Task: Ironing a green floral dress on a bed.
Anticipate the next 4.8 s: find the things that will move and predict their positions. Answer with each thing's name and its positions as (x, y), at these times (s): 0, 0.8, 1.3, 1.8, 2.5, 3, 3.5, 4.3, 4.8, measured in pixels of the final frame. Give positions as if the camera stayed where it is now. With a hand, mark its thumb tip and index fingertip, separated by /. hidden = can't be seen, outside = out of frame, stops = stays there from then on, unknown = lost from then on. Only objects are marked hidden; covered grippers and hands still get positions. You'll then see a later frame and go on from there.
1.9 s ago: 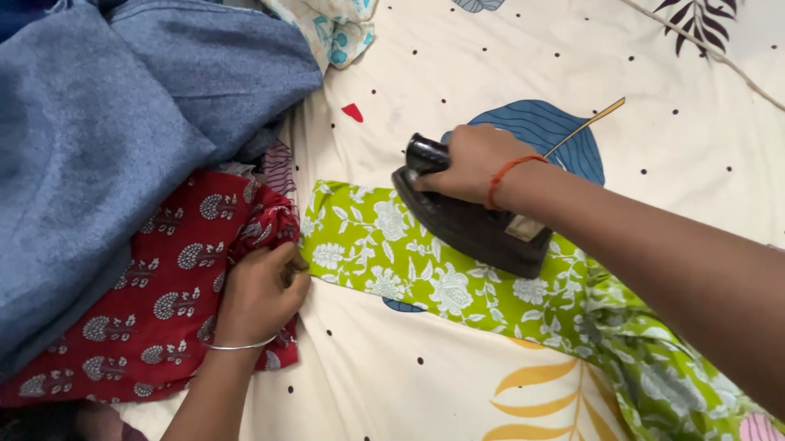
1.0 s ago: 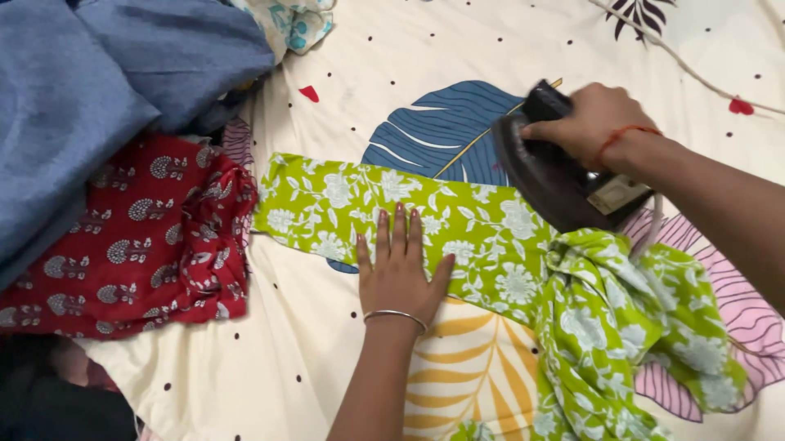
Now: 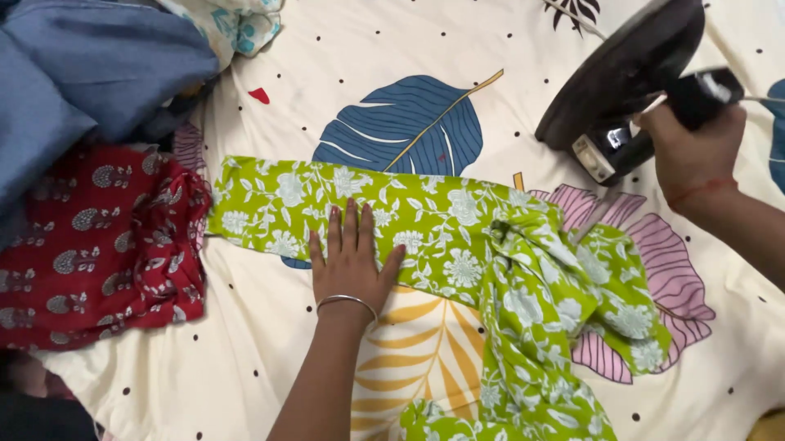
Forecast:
green floral dress: (521, 288) (518, 305) (530, 315) (454, 338) (412, 353) (371, 311) (401, 304) (402, 218) (392, 257)
black clothes iron: (632, 92) (660, 96) stops
left hand: (401, 250)/(364, 206) (477, 240)/(478, 189) (466, 192)/(452, 157) (154, 192)/(174, 187) (171, 302)/(157, 257) outside (145, 212)/(153, 225) (362, 274)/(304, 271) (304, 298)/(314, 284)
right hand: (650, 114)/(649, 119) (622, 176)/(646, 183) (505, 265)/(473, 174) (508, 330)/(491, 308) (574, 163)/(551, 176) (527, 243)/(548, 192) (517, 148)/(529, 160) (458, 271)/(501, 307) (457, 270)/(456, 273)

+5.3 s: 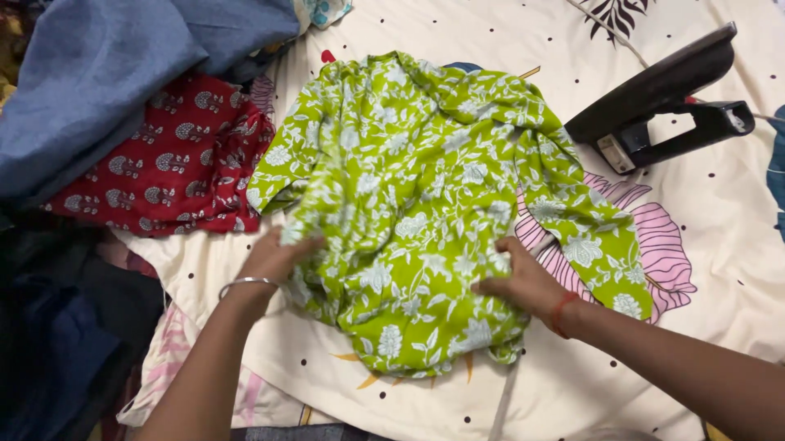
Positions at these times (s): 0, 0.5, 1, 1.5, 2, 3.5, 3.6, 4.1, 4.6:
green floral dress: (417, 214) (414, 229) (416, 241) (406, 249) (405, 254) (418, 277) (422, 274) (422, 280) (408, 267)
left hand: (321, 246)/(307, 237) (295, 269)/(281, 268) (315, 323)/(325, 292) (256, 279)/(247, 299) (259, 279)/(255, 278) (338, 264)/(318, 225) (380, 257)/(374, 221) (398, 259)/(379, 227) (503, 256)/(485, 222)
right hand: (477, 282)/(492, 248) (562, 320)/(549, 275) (516, 365)/(487, 295) (555, 361)/(526, 340) (547, 387)/(530, 357) (533, 298)/(542, 278) (528, 277)/(534, 270) (517, 294)/(542, 303) (645, 176)/(653, 180)

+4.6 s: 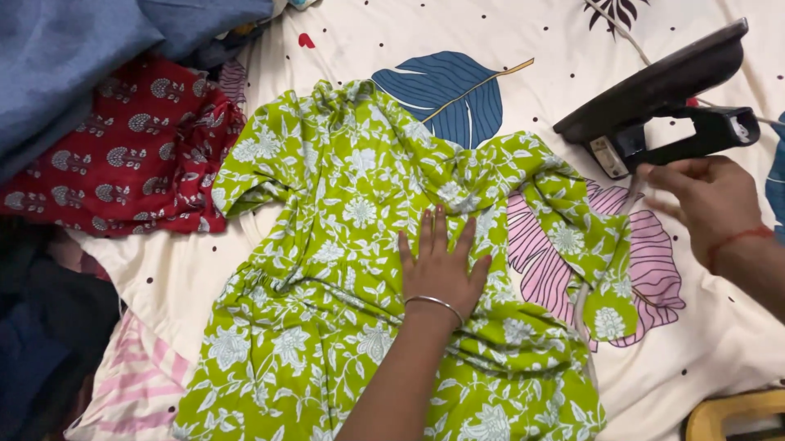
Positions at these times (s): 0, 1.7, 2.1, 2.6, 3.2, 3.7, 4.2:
green floral dress: (386, 269) (386, 269) (381, 271) (394, 270) (411, 267) (393, 271) (409, 282)
left hand: (488, 258)/(470, 217) (478, 260)/(466, 222) (475, 262)/(463, 224) (345, 190)/(340, 169) (354, 209)/(344, 176) (495, 285)/(500, 260) (439, 250)/(431, 207)
right hand: (652, 171)/(660, 174) (714, 217)/(714, 219) (537, 218)/(545, 189) (507, 170)/(502, 167) (517, 208)/(532, 217) (579, 319)/(589, 314) (511, 241)/(519, 182)

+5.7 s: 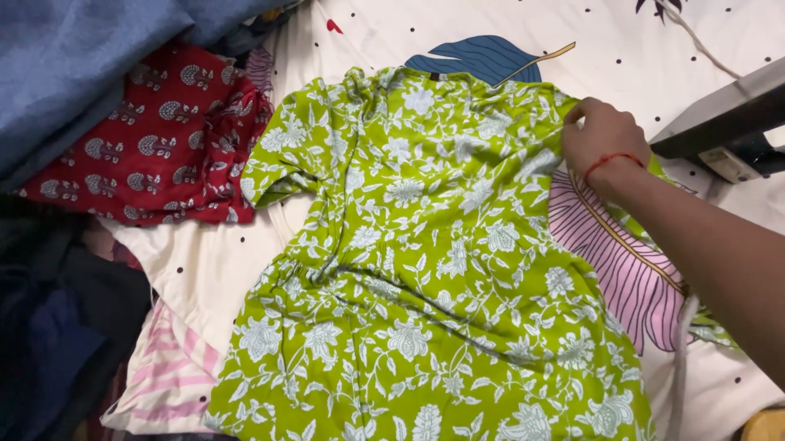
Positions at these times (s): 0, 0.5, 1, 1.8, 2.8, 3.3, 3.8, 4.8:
green floral dress: (435, 257) (455, 257) (470, 250) (453, 240) (447, 220) (455, 181) (461, 202) (458, 241)
right hand: (566, 131)/(566, 124) (570, 120)/(581, 120) (570, 150)/(601, 131) (546, 201)/(574, 204) (536, 146)/(559, 133) (613, 72)/(655, 53) (565, 235)/(609, 207) outside

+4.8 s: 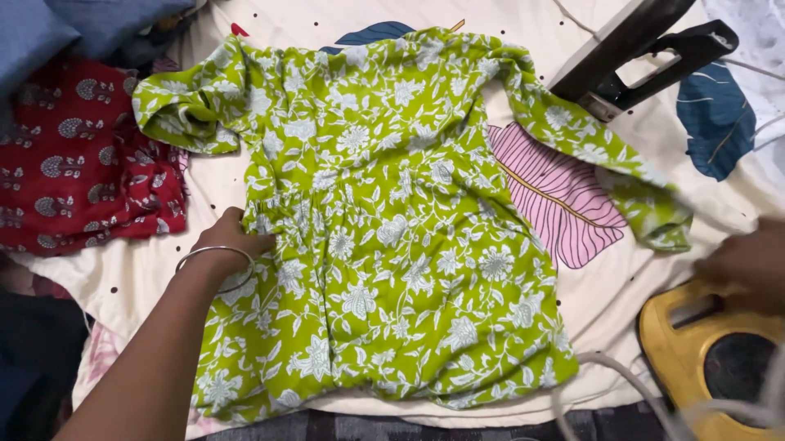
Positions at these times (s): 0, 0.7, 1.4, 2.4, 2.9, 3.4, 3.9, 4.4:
left hand: (275, 241)/(239, 216) (274, 278)/(238, 271) (254, 310)/(238, 326) (232, 294)/(224, 299) (263, 329)/(255, 322) (174, 419)/(190, 417) (236, 296)/(213, 298) (261, 295)/(252, 297)
right hand: (726, 308)/(711, 291) (540, 259)/(555, 256) (566, 273)/(567, 266) (571, 263)/(559, 255) (543, 265)/(542, 263) (559, 318)/(541, 303) (565, 269)/(549, 287) (580, 271)/(573, 283)

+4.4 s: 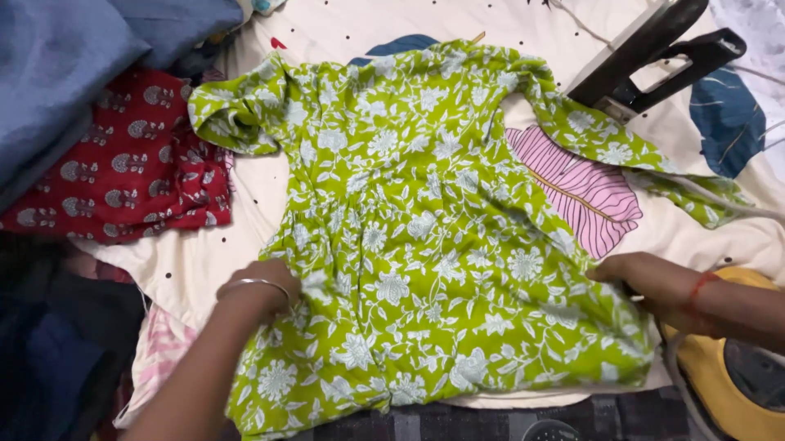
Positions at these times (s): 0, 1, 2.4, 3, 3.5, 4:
green floral dress: (411, 227) (408, 229) (404, 237) (398, 210) (404, 193) (403, 190)
left hand: (291, 289)/(282, 292) (183, 303)/(170, 326) (293, 212)/(256, 192) (304, 97)/(302, 64) (309, 82)/(301, 61) (351, 105)/(335, 78)
right hand: (594, 272)/(588, 286) (648, 287)/(658, 281) (538, 232)/(521, 196) (479, 105)/(495, 91) (497, 77)/(505, 70) (452, 105)/(462, 78)

